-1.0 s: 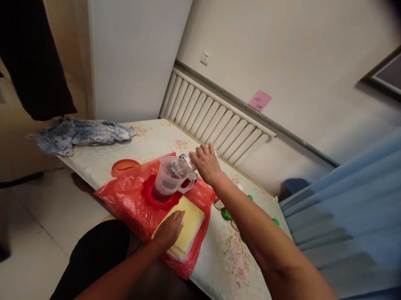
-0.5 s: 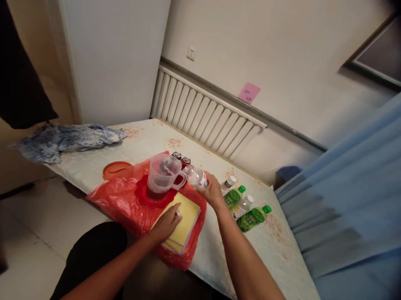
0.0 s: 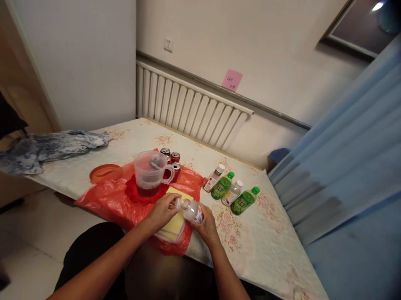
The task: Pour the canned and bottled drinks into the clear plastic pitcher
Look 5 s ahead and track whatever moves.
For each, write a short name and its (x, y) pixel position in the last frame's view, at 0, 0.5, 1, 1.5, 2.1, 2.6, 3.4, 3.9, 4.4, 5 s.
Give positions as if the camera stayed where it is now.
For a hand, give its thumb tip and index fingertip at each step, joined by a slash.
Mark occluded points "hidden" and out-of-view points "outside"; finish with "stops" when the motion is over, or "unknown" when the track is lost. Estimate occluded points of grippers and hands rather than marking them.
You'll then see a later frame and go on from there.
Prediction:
clear bottle with pink label: (193, 212) (196, 217) (194, 217) (193, 217) (197, 193) (189, 164) (183, 159) stops
white bottle cap: (178, 203) (185, 208) (186, 206) (186, 205) (198, 182) (195, 155) (187, 153) stops
left hand: (176, 209)/(181, 198) (181, 212)/(191, 203) (184, 211)/(191, 198) (187, 209)/(190, 198) (181, 209)/(184, 205) (182, 209)/(187, 205) (180, 212)/(186, 207) (181, 210)/(187, 206) (184, 205)/(188, 203) (184, 203)/(188, 202)
right hand: (193, 222)/(195, 205) (194, 225)/(196, 209) (191, 227)/(195, 209) (191, 227)/(194, 208) (193, 203)/(198, 188) (186, 169)/(191, 163) (180, 166)/(183, 163) (187, 177)/(194, 170) (238, 214)/(244, 214) (239, 199)/(246, 202)

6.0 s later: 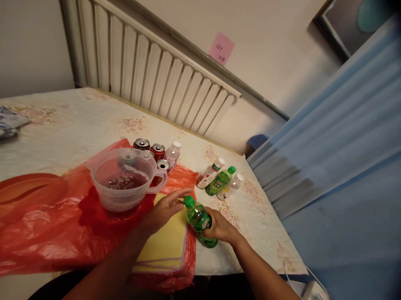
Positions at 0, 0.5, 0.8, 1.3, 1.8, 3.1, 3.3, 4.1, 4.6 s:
green tea bottle: (201, 223) (199, 224) (202, 223) (196, 183) (178, 163) (176, 153) (173, 153) (170, 156) (197, 203)
green bottle cap: (188, 201) (182, 204) (179, 200) (174, 207) (171, 208) (171, 209) (171, 208) (171, 208) (172, 203)
left hand: (185, 204)/(191, 191) (184, 205)/(187, 196) (181, 203)/(183, 197) (177, 213)/(180, 203) (174, 214)/(177, 205) (174, 214)/(177, 205) (174, 213)/(178, 206) (175, 212)/(175, 206) (175, 207)/(175, 201)
right hand: (202, 231)/(196, 218) (200, 233)/(195, 221) (203, 230)/(198, 219) (202, 193)/(195, 183) (193, 169)/(181, 155) (185, 152)/(172, 145) (182, 149)/(167, 143) (183, 160)/(167, 144) (194, 209)/(193, 195)

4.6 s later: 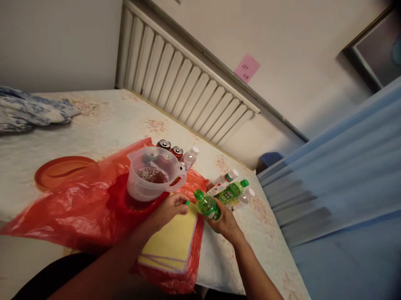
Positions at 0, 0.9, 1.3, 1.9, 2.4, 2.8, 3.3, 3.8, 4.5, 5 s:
green tea bottle: (209, 208) (204, 217) (204, 216) (204, 214) (210, 203) (205, 173) (200, 165) stops
green bottle cap: (187, 203) (191, 205) (191, 202) (194, 201) (207, 183) (217, 159) (211, 154) stops
left hand: (189, 207)/(188, 202) (189, 209)/(193, 204) (189, 207)/(193, 198) (193, 207)/(194, 196) (191, 203)/(191, 196) (191, 208)/(191, 203) (190, 210)/(191, 205) stops
right hand: (206, 213)/(206, 199) (205, 225)/(202, 215) (203, 224)/(201, 215) (204, 223)/(203, 213) (206, 209)/(208, 192) (201, 177)/(205, 170) (196, 170)/(200, 164) (198, 176)/(207, 167) (236, 205)/(245, 203) (231, 201)/(238, 201)

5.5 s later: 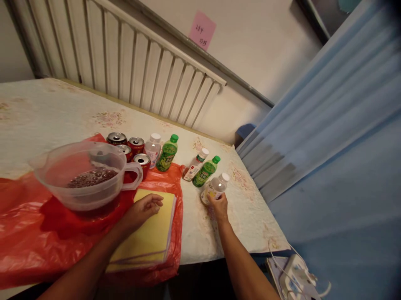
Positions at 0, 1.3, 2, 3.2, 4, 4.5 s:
clear bottle with yellow label: (214, 189) (199, 235) (188, 199) (134, 154) (123, 146) (114, 145)
white bottle cap: (225, 177) (215, 235) (147, 214) (143, 222) stops
left hand: (161, 208)/(161, 202) (200, 227)/(204, 214) (150, 213)/(148, 207) (148, 220)/(148, 213) stops
right hand: (208, 194)/(214, 191) (190, 248)/(193, 222) (185, 209)/(188, 187) (159, 152)/(145, 137) (137, 138)/(125, 129) (125, 135)/(117, 130)

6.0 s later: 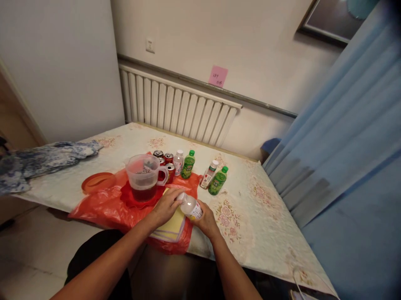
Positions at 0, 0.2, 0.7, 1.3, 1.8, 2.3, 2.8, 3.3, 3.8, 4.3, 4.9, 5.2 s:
clear bottle with yellow label: (191, 208) (192, 207) (193, 208) (194, 208) (193, 184) (184, 173) (182, 175) stops
white bottle cap: (181, 197) (183, 197) (185, 201) (188, 195) (196, 170) (186, 161) (184, 165) (183, 163) stops
green tea bottle: (217, 182) (217, 182) (217, 182) (217, 182) (217, 182) (217, 182) (217, 182) (217, 182) (217, 182) (216, 186) (214, 193) (206, 204)
green bottle cap: (225, 169) (225, 169) (225, 169) (225, 169) (225, 169) (225, 169) (225, 169) (225, 169) (225, 169) (223, 173) (221, 179) (211, 189)
left hand: (181, 199)/(186, 191) (181, 199)/(187, 192) (183, 201)/(190, 194) (186, 200)/(188, 188) (173, 208)/(175, 207) (172, 210)/(174, 207) (171, 210)/(174, 208) (171, 209)/(174, 207) (173, 208)/(174, 206) (173, 208)/(174, 206) (175, 205)/(176, 206) (198, 194)/(200, 182)
right hand: (190, 217)/(192, 203) (192, 218)/(193, 203) (193, 219)/(194, 203) (191, 219)/(194, 202) (189, 191)/(193, 182) (180, 178)/(185, 172) (178, 184)/(185, 177) (178, 184)/(184, 177) (214, 192)/(220, 189) unknown

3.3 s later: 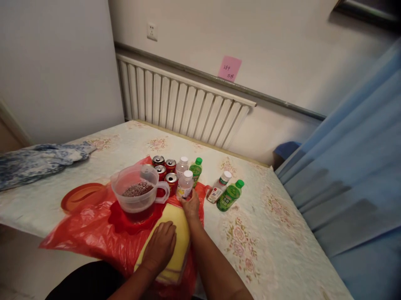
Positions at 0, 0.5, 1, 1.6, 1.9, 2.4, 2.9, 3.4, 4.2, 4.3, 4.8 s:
green tea bottle: (229, 196) (229, 196) (229, 204) (228, 215) (220, 234) (214, 245) (209, 224) (181, 185) (173, 174) (172, 174) (168, 171)
green bottle cap: (240, 183) (240, 183) (239, 190) (239, 200) (228, 219) (225, 251) (187, 242) (165, 236) stops
left hand: (173, 233)/(177, 230) (175, 231)/(177, 228) (175, 231)/(176, 228) (177, 229)/(179, 229) (209, 224)/(211, 204) (216, 230)/(221, 221) (183, 224)/(180, 223) (172, 234)/(174, 227) (172, 234)/(176, 223) stops
right hand: (181, 197)/(188, 189) (225, 210)/(232, 206) unknown

